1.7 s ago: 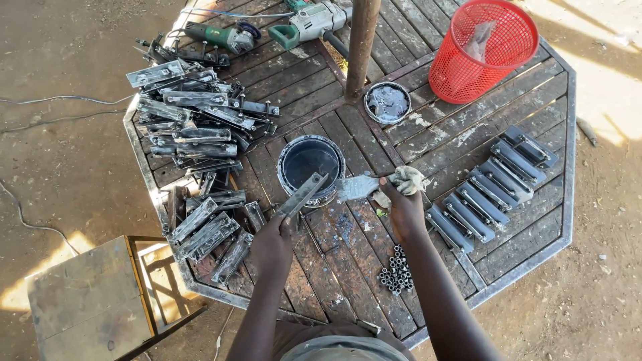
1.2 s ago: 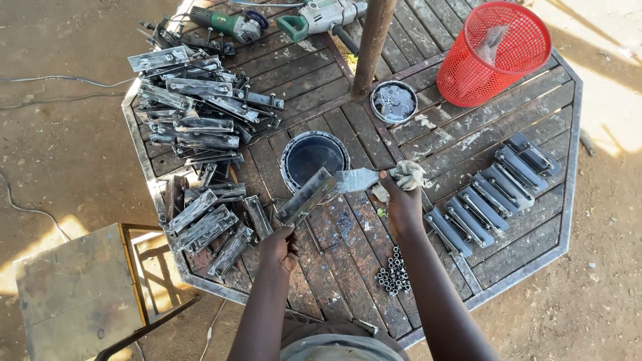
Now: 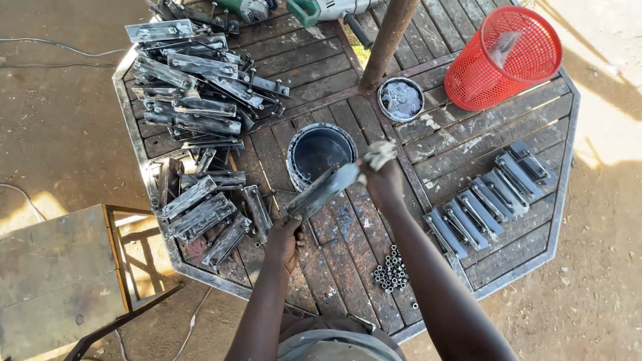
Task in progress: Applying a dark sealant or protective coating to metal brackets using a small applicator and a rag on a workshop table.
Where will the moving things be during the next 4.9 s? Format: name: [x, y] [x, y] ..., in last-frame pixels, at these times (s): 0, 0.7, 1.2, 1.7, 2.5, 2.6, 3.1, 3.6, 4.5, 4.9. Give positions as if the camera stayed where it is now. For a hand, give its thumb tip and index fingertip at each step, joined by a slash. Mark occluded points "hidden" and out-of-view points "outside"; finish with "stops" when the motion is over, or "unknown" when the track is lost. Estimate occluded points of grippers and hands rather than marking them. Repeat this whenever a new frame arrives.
metal angle bracket: [311, 196] [270, 187] [290, 184] [316, 187] [317, 177] [317, 179] [319, 173] [315, 169] [316, 157] [319, 150]
paintbrush with grey-coated bristles: [347, 175] [316, 154] [340, 179] [336, 180] [363, 172] [383, 166] [379, 169] [324, 170] [324, 156] [331, 149]
stained white rag: [377, 156] [329, 142] [370, 156] [375, 162] [412, 159] [430, 155] [436, 163] [389, 193] [379, 174] [384, 170]
left hand: [300, 219]/[302, 225] [248, 213]/[257, 221] [269, 207]/[274, 214] [288, 201]/[299, 208] [287, 196]/[294, 202] [284, 198]/[292, 204] [283, 186]/[291, 201] [279, 170]/[285, 186] [296, 170]/[294, 170] [295, 166]/[299, 165]
right hand: [359, 165]/[362, 164] [318, 150]/[328, 145] [350, 168]/[358, 162] [349, 170]/[351, 163] [380, 164]/[390, 156] [398, 155]/[415, 157] [413, 161]/[419, 157] [339, 180]/[346, 166] [336, 164]/[346, 151] [339, 158]/[352, 146]

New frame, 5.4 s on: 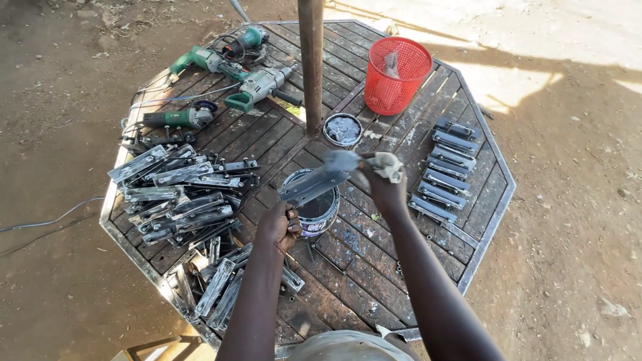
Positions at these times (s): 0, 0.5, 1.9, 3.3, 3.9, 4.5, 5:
metal angle bracket: [312, 185] [307, 186] [314, 185] [320, 198] [316, 189] [308, 183] [308, 202]
paintbrush with grey-coated bristles: [345, 161] [326, 177] [374, 175] [315, 172] [312, 175] [317, 173] [371, 155]
stained white rag: [386, 166] [366, 186] [415, 165] [346, 145] [362, 173] [364, 172] [417, 152]
left hand: [293, 208]/[286, 209] [292, 210]/[285, 211] [289, 199]/[288, 201] [302, 195]/[305, 204] [298, 197]/[302, 200] [290, 194]/[296, 196] [268, 191]/[274, 200]
right hand: [355, 170]/[361, 159] [339, 191]/[341, 179] [389, 166]/[394, 162] [327, 156]/[331, 153] [323, 177]/[326, 164] [329, 177]/[330, 165] [396, 144]/[404, 140]

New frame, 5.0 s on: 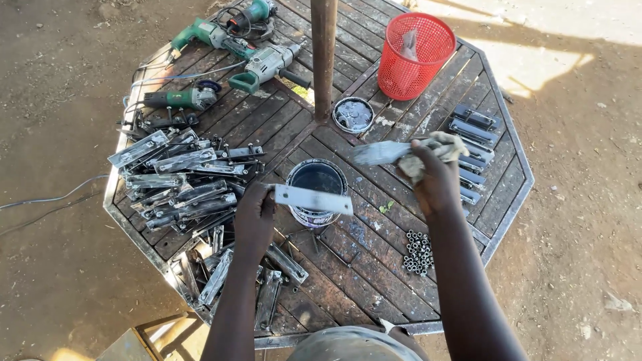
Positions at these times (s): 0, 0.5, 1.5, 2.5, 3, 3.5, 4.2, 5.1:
metal angle bracket: [313, 200] [306, 193] [315, 179] [279, 187] [291, 185] [296, 186] [211, 226] [255, 237]
paintbrush with grey-coated bristles: [383, 152] [353, 175] [369, 168] [378, 185] [335, 169] [339, 173] [296, 270] [306, 273]
stained white rag: [435, 151] [402, 162] [413, 165] [422, 192] [369, 161] [376, 170] [331, 265] [337, 275]
left hand: [271, 187]/[277, 197] [262, 187]/[272, 203] [272, 176]/[280, 190] [297, 225]/[292, 227] [306, 224]/[299, 231] [307, 225]/[300, 231] [239, 260]/[235, 267] [230, 263]/[233, 272]
right hand: [413, 142]/[422, 136] [374, 166]/[381, 159] [385, 163]/[392, 154] [390, 187]/[395, 182] [339, 163]/[343, 164] [347, 171]/[351, 173] [318, 262]/[318, 263] [330, 245]/[334, 248]

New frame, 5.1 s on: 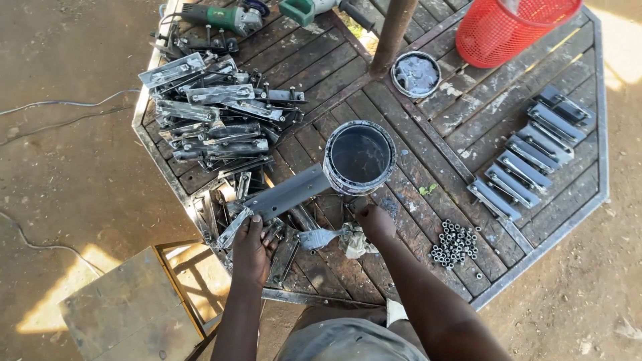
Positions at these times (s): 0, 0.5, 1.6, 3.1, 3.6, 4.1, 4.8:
metal angle bracket: [288, 194] [293, 197] [289, 160] [326, 160] [340, 192] [341, 211] [355, 203]
square steel U-bolt: [340, 199] [337, 197] [374, 207] [353, 206] [351, 201] [343, 224] [348, 219]
left hand: [257, 216]/[259, 226] [259, 218]/[270, 219] [308, 203]/[303, 208] [336, 212]/[329, 220] [332, 217]/[336, 225] [331, 217]/[340, 229] [333, 220]/[326, 251]
right hand: [360, 215]/[363, 218] [340, 215]/[341, 197] [381, 196]/[368, 197] [373, 191]/[368, 173] [351, 171]/[368, 153] [336, 207]/[332, 187] [359, 199]/[368, 210]

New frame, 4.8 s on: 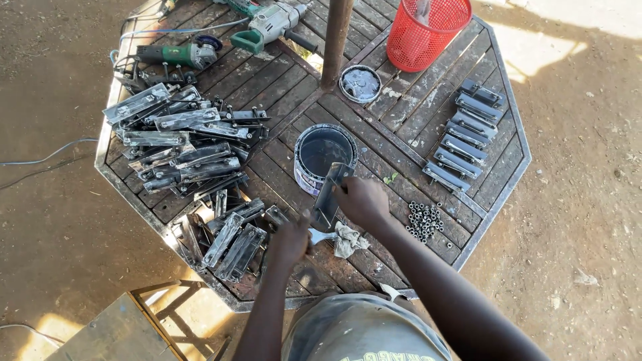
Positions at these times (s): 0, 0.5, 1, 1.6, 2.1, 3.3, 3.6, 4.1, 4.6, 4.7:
metal angle bracket: [330, 196] [316, 209] [310, 202] [265, 199] [259, 194] [269, 171] [279, 182] [299, 187] [312, 178] [314, 174]
paintbrush with grey-coated bristles: [322, 237] hidden hidden [309, 239] [326, 196] [344, 167] [337, 164] [341, 182] [343, 190] [365, 189]
stained white rag: [349, 241] [349, 241] [349, 241] [358, 217] [367, 191] [365, 148] [379, 164] [380, 198] [375, 200] [397, 196]
square steel U-bolt: [327, 201] [312, 208] [306, 203] [262, 189] [258, 184] hidden hidden hidden hidden hidden
left hand: [313, 214]/[312, 245] [312, 214]/[324, 235] [316, 207]/[318, 221] [281, 201]/[244, 216] [273, 205]/[235, 211] [289, 178]/[244, 172] [297, 181]/[259, 185] [306, 183]/[277, 181] [318, 179]/[285, 178] [319, 176]/[285, 178]
right hand: [333, 190]/[343, 200] [320, 224]/[321, 228] [315, 225]/[315, 223] [332, 238]/[331, 229] [356, 200]/[352, 185] [357, 153]/[359, 151] [367, 166]/[365, 159] [367, 200]/[367, 188] [366, 207]/[363, 195] [386, 199]/[384, 188]

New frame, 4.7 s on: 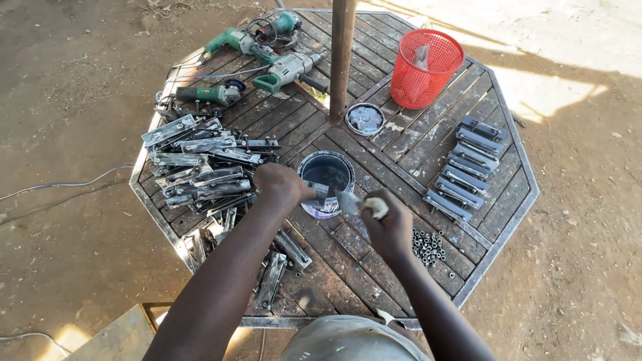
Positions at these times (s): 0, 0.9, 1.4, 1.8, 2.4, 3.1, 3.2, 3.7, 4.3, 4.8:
metal angle bracket: [309, 191] [338, 186] [336, 175] [343, 171] [352, 167] [351, 172] [353, 176] [345, 182] [347, 224] [331, 264]
paintbrush with grey-coated bristles: [350, 203] [365, 188] [407, 179] [399, 195] [393, 198] [397, 199] [403, 210] [409, 218] [414, 198] [383, 230]
stained white rag: [375, 207] [402, 200] [444, 198] [440, 200] [440, 205] [449, 209] [452, 212] [460, 215] [461, 208] [413, 246]
square steel U-bolt: hidden hidden [341, 172] [347, 168] [357, 164] [356, 170] [355, 172] [349, 174] [347, 219] [327, 262]
left hand: [313, 193]/[283, 194] [342, 188]/[308, 190] [346, 195]/[304, 173] [354, 192]/[313, 166] [364, 191]/[326, 160] [364, 197]/[329, 166] [366, 197]/[325, 166] [352, 204]/[324, 167] [359, 226]/[322, 233] [333, 247]/[315, 265]
right hand: [366, 210]/[364, 199] [385, 199]/[386, 190] [444, 177]/[445, 177] [431, 186]/[434, 187] [432, 191]/[435, 193] [438, 194]/[440, 193] [440, 200]/[445, 199] [446, 204]/[444, 203] [450, 195]/[449, 195] [404, 233]/[402, 231]

